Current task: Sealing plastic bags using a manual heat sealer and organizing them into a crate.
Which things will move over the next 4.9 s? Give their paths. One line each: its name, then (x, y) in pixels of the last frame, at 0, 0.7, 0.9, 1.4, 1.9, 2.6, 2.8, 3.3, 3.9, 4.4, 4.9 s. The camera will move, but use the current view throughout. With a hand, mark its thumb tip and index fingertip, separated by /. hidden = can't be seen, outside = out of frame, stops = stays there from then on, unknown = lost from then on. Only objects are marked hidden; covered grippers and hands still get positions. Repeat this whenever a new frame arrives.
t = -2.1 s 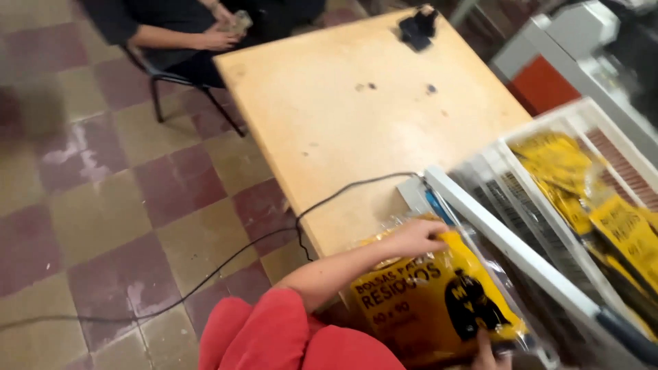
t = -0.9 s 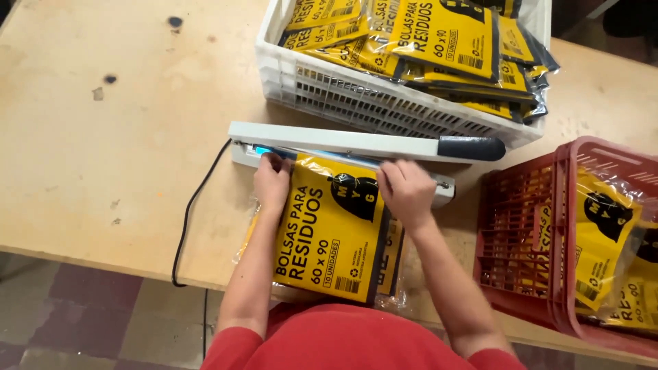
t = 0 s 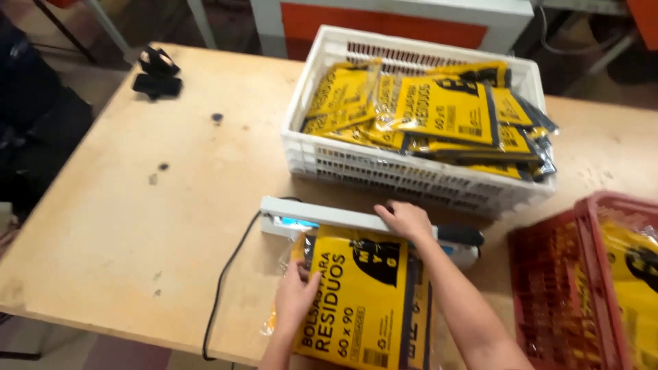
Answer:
yellow 60x90 bag pack: (355, 298) (356, 287) (360, 293) (356, 291) (352, 303) (586, 305) outside outside stops
yellow 60x90 bag pack: (447, 108) (447, 108) (447, 108) (447, 108) (447, 108) (447, 108) (447, 108) (447, 108) (446, 100) (443, 104) (421, 124)
left hand: (321, 272)/(309, 266) (328, 273)/(314, 268) (336, 276)/(314, 269) (337, 279)/(318, 269) (314, 275)/(311, 269) (314, 272)/(320, 274) (317, 277)/(323, 277) (307, 277)/(311, 275) (307, 293)/(310, 294) (303, 308)/(308, 312) (323, 297)/(335, 301)
right hand: (377, 207)/(387, 206) (388, 204)/(386, 204) (389, 201)/(388, 202) (397, 274)/(414, 262) (403, 311)/(408, 293) outside outside outside (448, 125)/(443, 123) (445, 126)/(445, 123) (441, 135)/(448, 131)

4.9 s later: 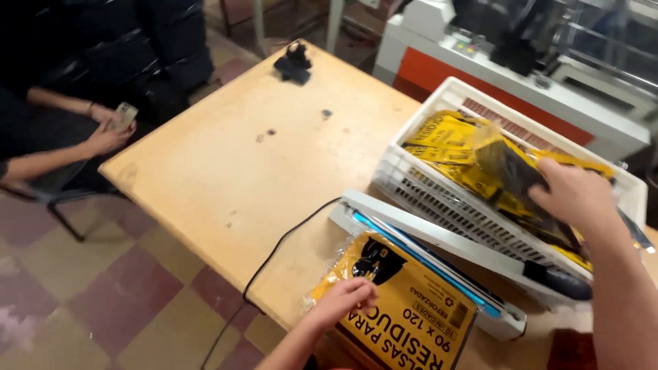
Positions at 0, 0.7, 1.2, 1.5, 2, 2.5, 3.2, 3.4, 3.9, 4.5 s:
white heat sealer with hinged arm: (447, 252) (447, 252) (447, 252) (447, 252) (444, 242) (429, 252) (424, 250) (422, 252) (424, 252) (446, 245)
yellow 60x90 bag pack: (519, 175) (389, 321) (391, 318) (392, 310) (387, 311) (388, 315) (389, 309) (388, 310) (387, 314) (395, 310)
left hand: (371, 287)/(379, 295) (380, 289)/(381, 285) (380, 250)/(376, 252) (377, 238)/(373, 241) (371, 234)/(369, 239) (372, 247)/(371, 253) (368, 269)/(369, 270) (367, 271)/(368, 271) (366, 278)/(359, 274) (379, 281)/(374, 282)
right hand: (534, 191)/(542, 191) (445, 321)/(468, 312) (460, 293)/(459, 293) (461, 286)/(470, 290) (446, 227)/(457, 237) (437, 240)/(442, 253) (440, 242)/(440, 252) (442, 245)/(440, 253) (447, 245)/(443, 250) (445, 314)/(456, 307)

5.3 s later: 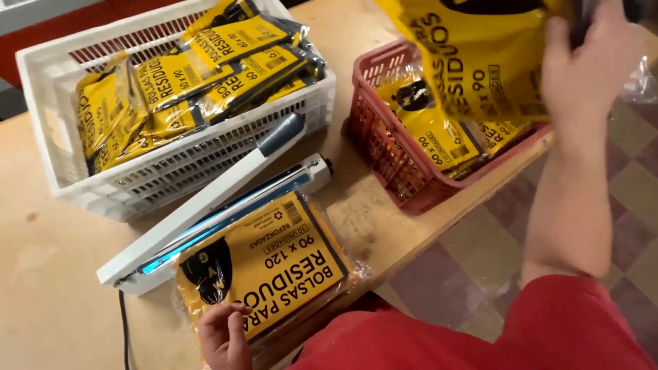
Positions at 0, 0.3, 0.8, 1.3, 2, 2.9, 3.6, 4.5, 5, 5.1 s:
white heat sealer with hinged arm: (211, 200) (211, 200) (211, 200) (211, 200) (211, 200) (211, 200) (211, 200) (224, 210) (236, 205) (241, 207)
yellow 60x90 bag pack: (483, 46) (412, 126) stops
yellow 60x90 bag pack: (236, 41) (236, 41) (236, 41) (235, 37) (130, 173) (250, 323) (261, 278) (251, 281) (245, 287) (245, 287)
left hand: (234, 313)/(234, 308) (224, 321)/(222, 319) (233, 298)/(233, 297) (216, 331)/(212, 328) (160, 358)/(194, 299) (196, 323)/(180, 314) (186, 257)/(190, 258) (175, 260)/(186, 261) (49, 302)/outside (110, 263)/(26, 279)
right hand: (559, 22)/(573, 25) (466, 88)/(480, 81) (379, 53)/(383, 35) (244, 57)/(240, 51) (213, 139)/(201, 131) (243, 250)/(245, 229) (277, 193)/(279, 196) (214, 197)/(239, 190) (219, 197)/(242, 187) (221, 198)/(244, 189)

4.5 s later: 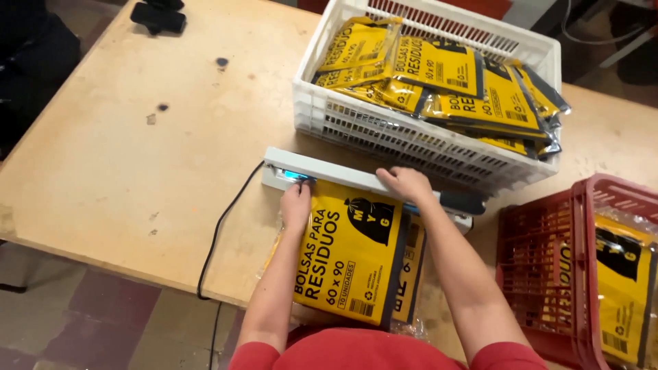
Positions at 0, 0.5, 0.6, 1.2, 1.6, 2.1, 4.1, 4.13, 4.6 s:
yellow 60x90 bag pack: (347, 252) (353, 256) (353, 256) (345, 252) (347, 252) (349, 254) outside outside (617, 281)
left hand: (309, 184)/(310, 191) (264, 148)/(222, 127) (313, 158)/(270, 124) (316, 221)/(295, 203) (318, 229)/(300, 221) (333, 233)/(318, 231) (302, 237)/(306, 238) (300, 238)/(305, 238) (299, 254)/(303, 256)
right hand: (376, 170)/(389, 180) (377, 172)/(390, 179) (376, 174)/(390, 181) (375, 172)/(387, 180) (375, 173)/(386, 183) (377, 175)/(388, 180) outside outside (460, 97)/(453, 87)

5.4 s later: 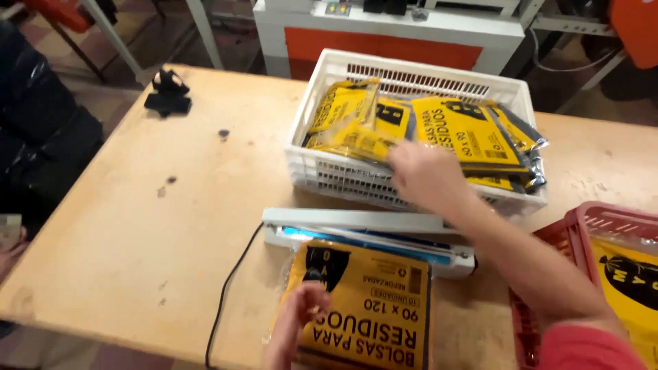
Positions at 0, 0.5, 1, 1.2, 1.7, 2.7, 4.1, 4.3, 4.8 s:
yellow 60x90 bag pack: (360, 144) (343, 316) (354, 312) (360, 314) (356, 305) (351, 310) (348, 303) (352, 301) (441, 277)
left hand: (291, 290)/(323, 293) (310, 284)/(311, 280) (314, 273)/(314, 274) (314, 267)/(316, 271) (305, 247)/(308, 249) (311, 270)/(310, 274) (330, 293)/(316, 290) (322, 288)/(317, 292) (320, 320)/(320, 318)
right hand: (399, 165)/(398, 171) (364, 350)/(368, 327) (398, 262)/(399, 257) (405, 262)/(404, 259) (398, 251)/(405, 254) (369, 224)/(384, 232) (393, 230)/(389, 226) (393, 283)/(403, 270) (562, 369)/outside

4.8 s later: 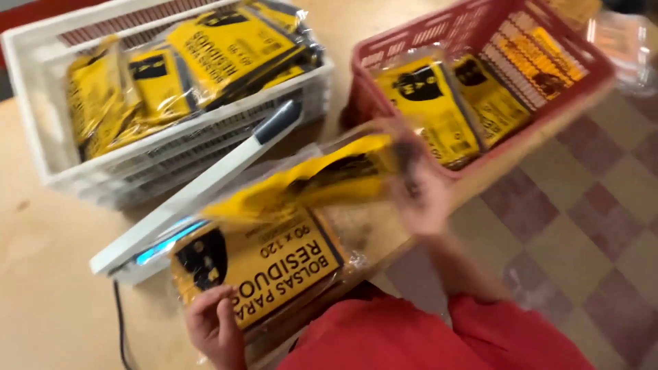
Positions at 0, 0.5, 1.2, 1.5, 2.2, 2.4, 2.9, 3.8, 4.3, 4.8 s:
white heat sealer with hinged arm: (204, 193) (204, 193) (204, 193) (204, 193) (204, 193) (204, 193) (204, 193) (218, 196) (226, 194) (230, 191)
yellow 60x90 bag pack: (308, 180) (498, 40) (436, 106) stops
yellow 60x90 bag pack: (231, 46) (231, 46) (223, 47) (206, 28) (249, 280) (265, 281) (263, 263) (261, 259) (264, 253) (260, 254)
left hand: (224, 300)/(222, 298) (237, 291)/(237, 289) (229, 304)/(228, 304) (230, 291)/(232, 288) (215, 274)/(215, 279) (223, 275)/(224, 276) (180, 247)/(192, 252) (179, 250)/(184, 250) (123, 311)/(141, 297) (196, 270)/(185, 274)
right hand: (396, 178)/(406, 194) outside (253, 77)/(245, 67) (217, 45)/(217, 42) (269, 258)/(274, 239) (266, 210)/(268, 201) (270, 180)/(275, 173) (209, 178)/(232, 172) (216, 180)/(239, 171) (219, 176)/(237, 166)

